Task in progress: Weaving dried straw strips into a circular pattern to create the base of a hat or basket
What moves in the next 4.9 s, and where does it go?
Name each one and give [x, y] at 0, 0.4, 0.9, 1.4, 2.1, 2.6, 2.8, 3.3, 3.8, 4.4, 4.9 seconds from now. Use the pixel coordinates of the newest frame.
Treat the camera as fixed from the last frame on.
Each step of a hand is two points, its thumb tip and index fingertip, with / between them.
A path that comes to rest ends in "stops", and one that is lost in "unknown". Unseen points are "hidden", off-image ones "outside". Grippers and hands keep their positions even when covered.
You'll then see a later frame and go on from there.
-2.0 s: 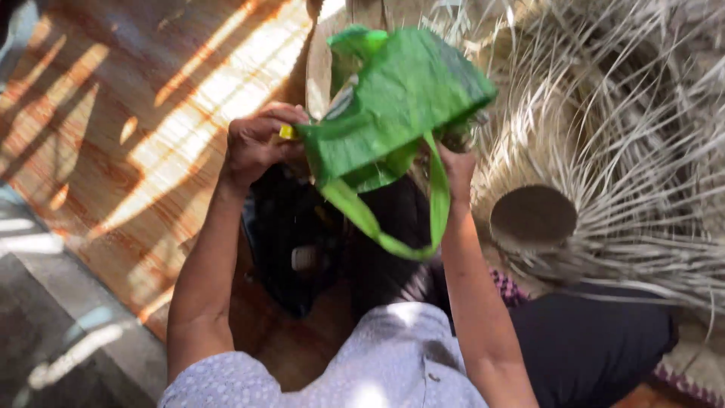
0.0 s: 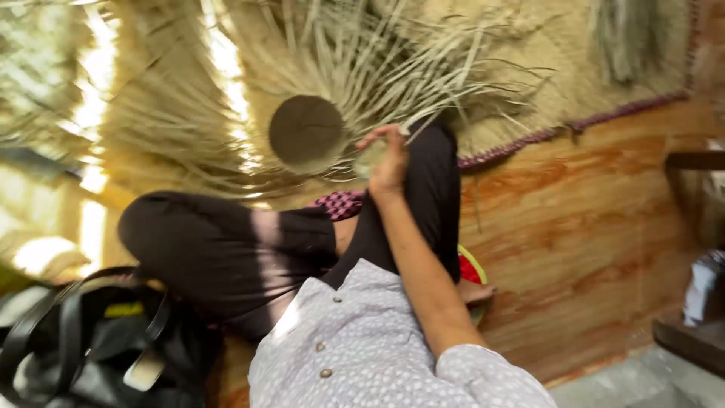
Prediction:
small clear glass bottle with white cap: [377, 152] [325, 144] [326, 124] [323, 126] [316, 92] [314, 77] [328, 97] [313, 92] [318, 102] [326, 107] [320, 89]
round woven straw base with loose strands: [307, 134] [307, 128] [300, 115] [291, 120] [285, 115] [287, 120] [289, 117] [288, 122] [285, 119] stops
left hand: [92, 194]/[86, 137] [308, 148]/[303, 120] [314, 148]/[293, 111] [322, 161]/[288, 116] [315, 156]/[270, 107] stops
right hand: [395, 124]/[379, 128] [310, 134]/[314, 134] [303, 122]/[322, 107] [309, 126]/[315, 116] [288, 93]/[303, 86] [285, 85]/[304, 66] [312, 115]/[318, 91] [298, 106]/[304, 86] [301, 110]/[305, 91] [303, 113]/[308, 94] [299, 99]/[309, 78]

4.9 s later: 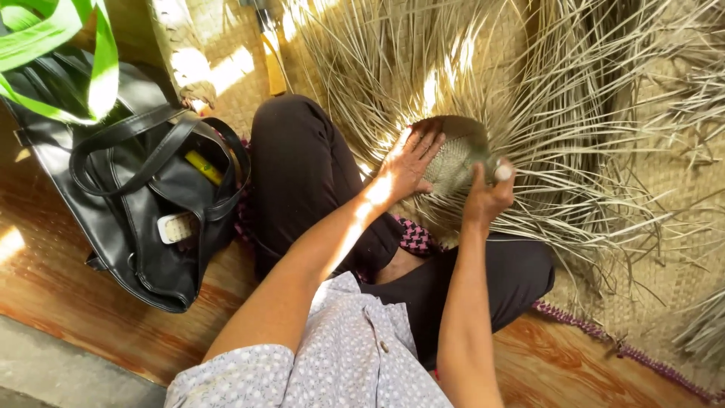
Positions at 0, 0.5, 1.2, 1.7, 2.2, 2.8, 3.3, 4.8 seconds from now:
small clear glass bottle with white cap: [495, 169] [493, 145] [469, 112] [474, 118] [461, 174] [466, 154] [457, 155] [471, 130]
round woven straw base with loose strands: [447, 154] [447, 153] [441, 143] [448, 151] [449, 139] [445, 138] [450, 139] [447, 130]
left hand: [430, 194]/[443, 136] [430, 194]/[444, 136] [433, 192]/[440, 135] [427, 188]/[443, 143] [444, 164]/[432, 122] [433, 166]/[423, 126] [438, 179]/[427, 129] [438, 175]/[427, 126]
right hand: [472, 157]/[498, 155] [470, 136]/[494, 129] [452, 109]/[471, 100] [452, 122]/[474, 111] [448, 169]/[466, 160] [447, 140]/[465, 131] [444, 142]/[460, 130] [442, 125]/[466, 116]

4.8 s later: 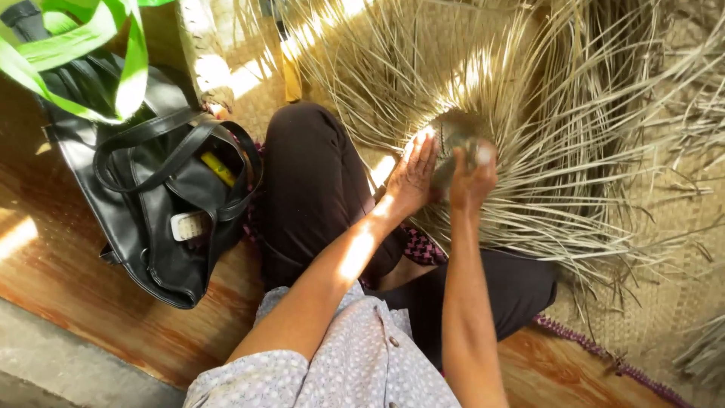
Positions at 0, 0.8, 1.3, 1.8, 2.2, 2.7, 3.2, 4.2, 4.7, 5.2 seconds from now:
small clear glass bottle with white cap: [477, 152] [505, 147] [516, 163] [479, 188] [505, 131] [490, 107] [477, 110] [463, 168] [482, 126] [493, 134]
round woven straw base with loose strands: [453, 150] [457, 154] [464, 164] [453, 145] [456, 143] [451, 140] [447, 139] [451, 136] [447, 145] [453, 139]
left hand: [441, 193]/[434, 145] [446, 202]/[437, 145] [446, 208]/[440, 152] [453, 189]/[447, 134] [454, 193]/[448, 133] [452, 191]/[449, 134] [453, 189]/[449, 130] [437, 172]/[430, 133] [437, 185]/[429, 138] [442, 191]/[431, 136]
right hand: [449, 144]/[473, 138] [474, 144]/[504, 136] [486, 158]/[515, 154] [462, 182]/[486, 178] [479, 127]/[502, 118] [467, 110]/[486, 98] [459, 112]/[473, 102] [448, 165]/[466, 158] [453, 126]/[478, 118] [464, 131]/[490, 125]

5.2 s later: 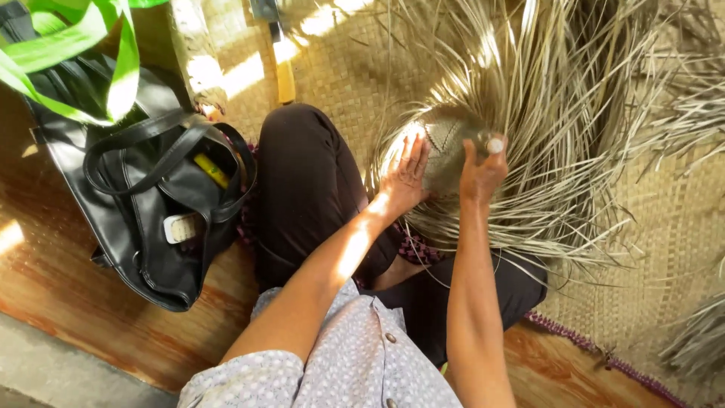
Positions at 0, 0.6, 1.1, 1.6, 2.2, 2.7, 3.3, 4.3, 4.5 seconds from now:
small clear glass bottle with white cap: [488, 144] [474, 193] [482, 188] [497, 169] [494, 118] [467, 120] [465, 123] [550, 369] [562, 395]
round woven straw base with loose strands: [449, 147] [449, 149] [451, 149] [456, 148] [450, 147] [444, 148] [441, 148] [449, 162] [396, 26]
left hand: [438, 200]/[426, 145] [438, 198]/[427, 143] [438, 197]/[427, 141] [441, 198]/[431, 142] [444, 199]/[432, 143] [435, 198]/[428, 146] [433, 194]/[428, 143] [436, 128]/[429, 98] outside/[416, 7]
right hand: [459, 141]/[486, 134] [451, 178]/[476, 174] [465, 178]/[487, 175] [472, 163]/[497, 158] [464, 125]/[489, 116] [442, 126]/[465, 117] [443, 126]/[465, 118] [544, 350]/[559, 358] [561, 380]/[578, 397]

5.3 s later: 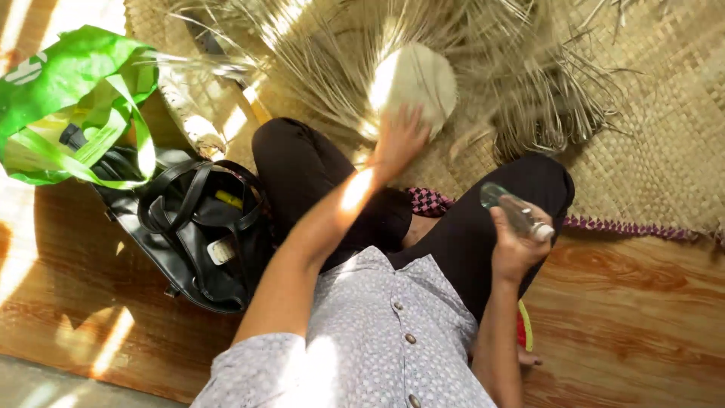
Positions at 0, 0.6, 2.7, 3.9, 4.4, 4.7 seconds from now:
small clear glass bottle with white cap: [515, 212] [435, 83] [433, 117] [434, 79] [497, 87] [479, 79]
left hand: [433, 131]/[436, 113] [415, 135]/[398, 100] [406, 111]/[400, 80] [415, 108]/[405, 76] [387, 55]/[384, 62] [411, 93]/[413, 72]
right hand: [493, 206]/[523, 206] [413, 92]/[430, 73] [409, 112]/[431, 103] [412, 83]/[428, 69] [479, 73]/[502, 76] [454, 76]/[480, 78]

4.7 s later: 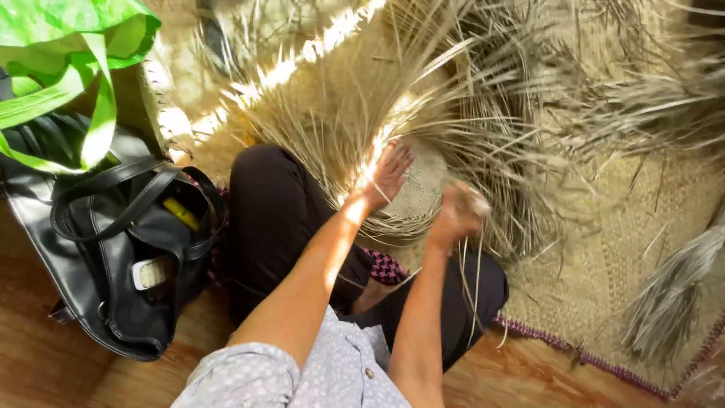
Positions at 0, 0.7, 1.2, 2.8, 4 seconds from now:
small clear glass bottle with white cap: [470, 203] [432, 204] [432, 184] [438, 207] [425, 203]
left hand: [403, 178]/[413, 160] [399, 192]/[408, 169] [399, 185]/[404, 160] [397, 191]/[409, 165] [395, 198]/[400, 171]
right hand: [450, 189]/[470, 202] [413, 193]/[436, 191] [413, 178]/[439, 174] [418, 201]/[442, 199] [408, 192]/[431, 190]

